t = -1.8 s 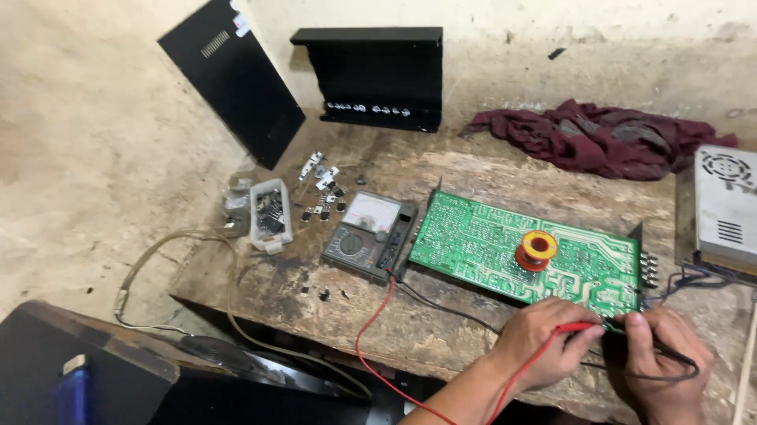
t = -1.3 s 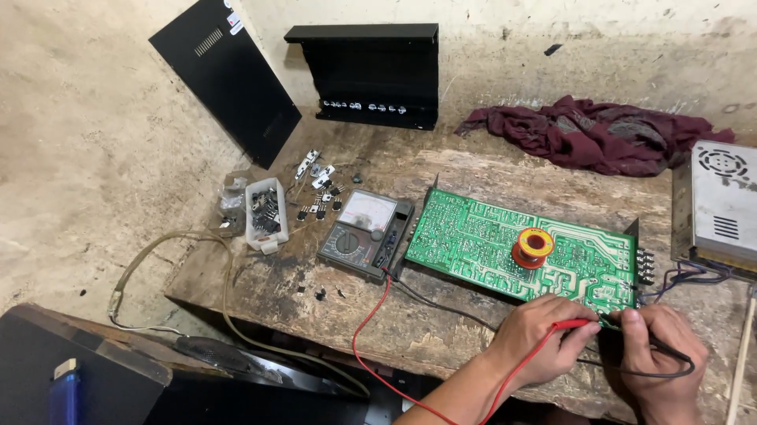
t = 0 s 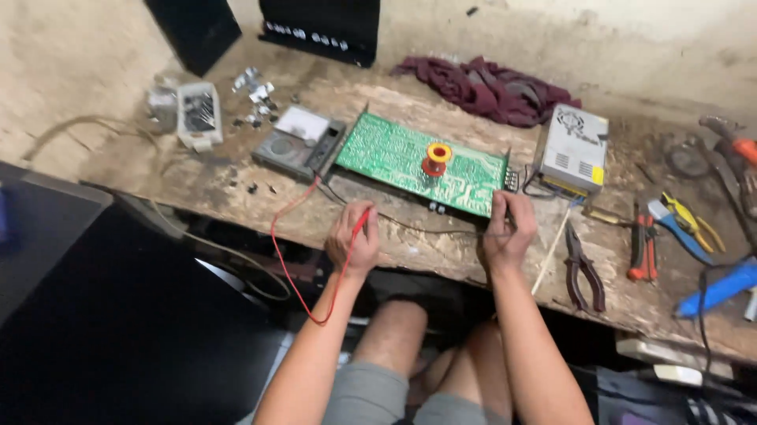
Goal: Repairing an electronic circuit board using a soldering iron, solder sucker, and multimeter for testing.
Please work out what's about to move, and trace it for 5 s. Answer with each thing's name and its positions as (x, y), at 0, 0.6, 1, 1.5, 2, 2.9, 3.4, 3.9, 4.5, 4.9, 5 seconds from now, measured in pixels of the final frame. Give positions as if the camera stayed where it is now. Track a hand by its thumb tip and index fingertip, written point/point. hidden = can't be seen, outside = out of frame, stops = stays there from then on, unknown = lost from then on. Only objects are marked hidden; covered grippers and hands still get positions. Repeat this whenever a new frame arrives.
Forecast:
red multimeter probe: (361, 221) (367, 219) (365, 225) (365, 161) (375, 97) (458, 132) (460, 136) stops
black multimeter probe: (509, 216) (515, 190) (517, 194) (510, 182) (509, 151) (501, 154) (498, 154) (498, 152) (500, 154) stops
left hand: (371, 210)/(371, 205) (379, 210)/(381, 206) (378, 214)/(380, 207) (380, 152)/(380, 150) (399, 91)/(404, 87) (472, 129)/(473, 127) (472, 132)/(475, 130) (473, 134)/(476, 131) stops
right hand: (500, 194)/(494, 195) (506, 176)/(502, 176) (508, 175)/(505, 170) (499, 172)/(492, 168) (495, 144)/(495, 139) (485, 145)/(484, 146) stops

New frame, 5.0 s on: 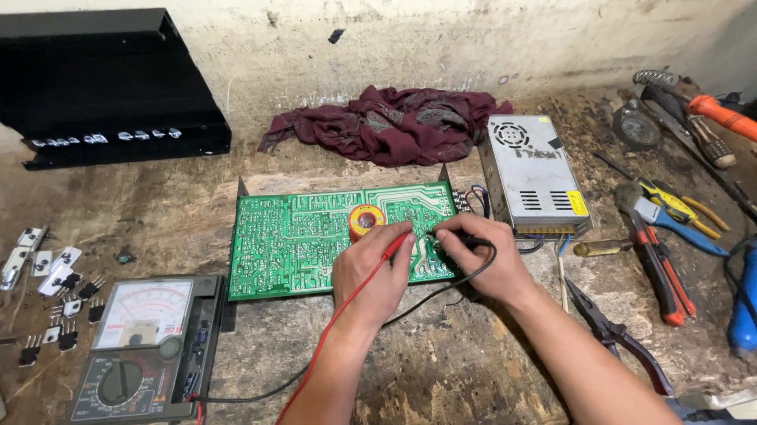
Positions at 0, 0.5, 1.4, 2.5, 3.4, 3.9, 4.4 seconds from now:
red multimeter probe: (396, 244) (399, 247) (400, 249) (408, 248) (413, 257) (420, 264) (422, 265)
black multimeter probe: (464, 240) (460, 238) (458, 236) (454, 229) (490, 249) stops
left hand: (411, 237)/(415, 229) (413, 240)/(418, 232) (410, 242)/(416, 235) (417, 245)/(417, 234) (430, 257)/(440, 247) (433, 263)/(445, 253) (436, 265)/(446, 256)
right hand: (434, 231)/(431, 229) (434, 231)/(431, 228) (434, 235)/(431, 230) (448, 228)/(444, 221) (464, 223)/(466, 256) stops

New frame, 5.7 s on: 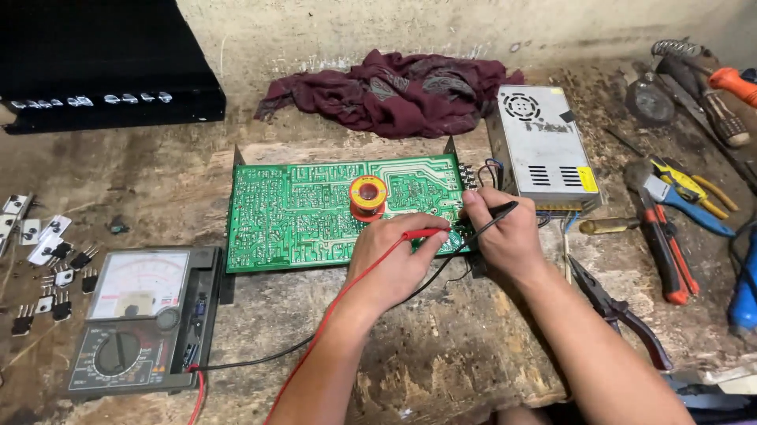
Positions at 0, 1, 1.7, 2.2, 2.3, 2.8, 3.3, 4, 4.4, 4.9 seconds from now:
red multimeter probe: (422, 234) (423, 236) (421, 234) (429, 237) (429, 238) (433, 244) (435, 245) (435, 245) stops
left hand: (439, 236)/(449, 227) (440, 239)/(446, 231) (439, 237)/(448, 230) (445, 238)/(456, 229) (447, 239)/(457, 231) (451, 243)/(459, 235) (451, 248)/(457, 238) (451, 247)/(456, 238) (448, 239)/(459, 230) (448, 237)/(459, 225)
right hand: (467, 192)/(470, 220) (472, 192)/(469, 214) (467, 191)/(474, 222) (471, 188)/(475, 219) (470, 188)/(474, 219) (473, 191)/(474, 213) (477, 188)/(495, 225) (477, 188)/(484, 218) (475, 192)/(478, 222) (475, 190)/(477, 226)

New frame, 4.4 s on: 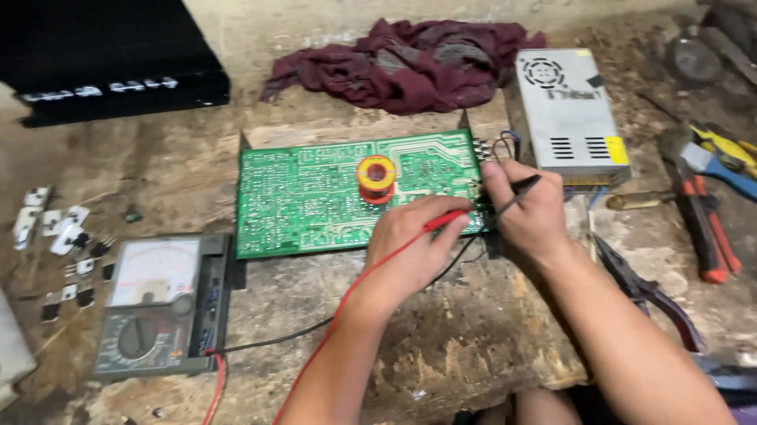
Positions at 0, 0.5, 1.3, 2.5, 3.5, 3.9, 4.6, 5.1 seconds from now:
black multimeter probe: (516, 194) (515, 194) (513, 195) (513, 195) (508, 198) (511, 196) (515, 197) (530, 200)

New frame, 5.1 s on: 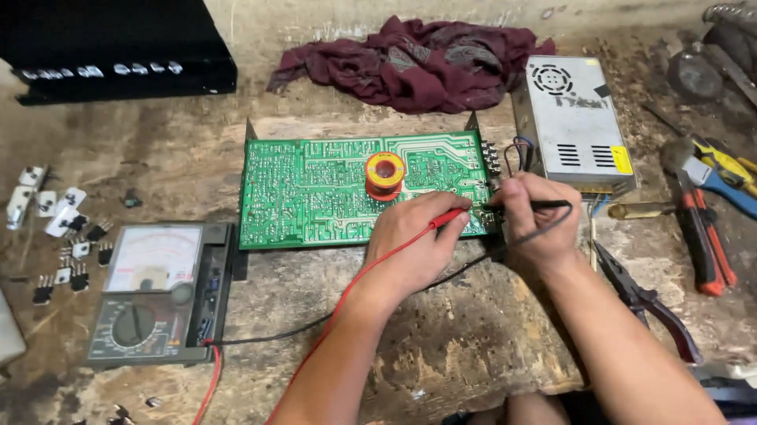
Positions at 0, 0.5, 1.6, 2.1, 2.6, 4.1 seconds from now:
red multimeter probe: (446, 217) (448, 217) (445, 216) (448, 216) (449, 219) (390, 191)
black multimeter probe: (538, 205) (524, 199) (527, 200) (527, 197) (526, 198) (521, 341)
left hand: (461, 219)/(472, 211) (458, 217)/(467, 208) (461, 216)/(470, 208) (461, 217)/(470, 210) (465, 220)/(470, 213) (418, 188)/(424, 179)
right hand: (499, 175)/(494, 208) (488, 176)/(497, 211) (493, 174)/(493, 206) (493, 172)/(490, 202) (492, 177)/(490, 197) (494, 271)/(506, 240)

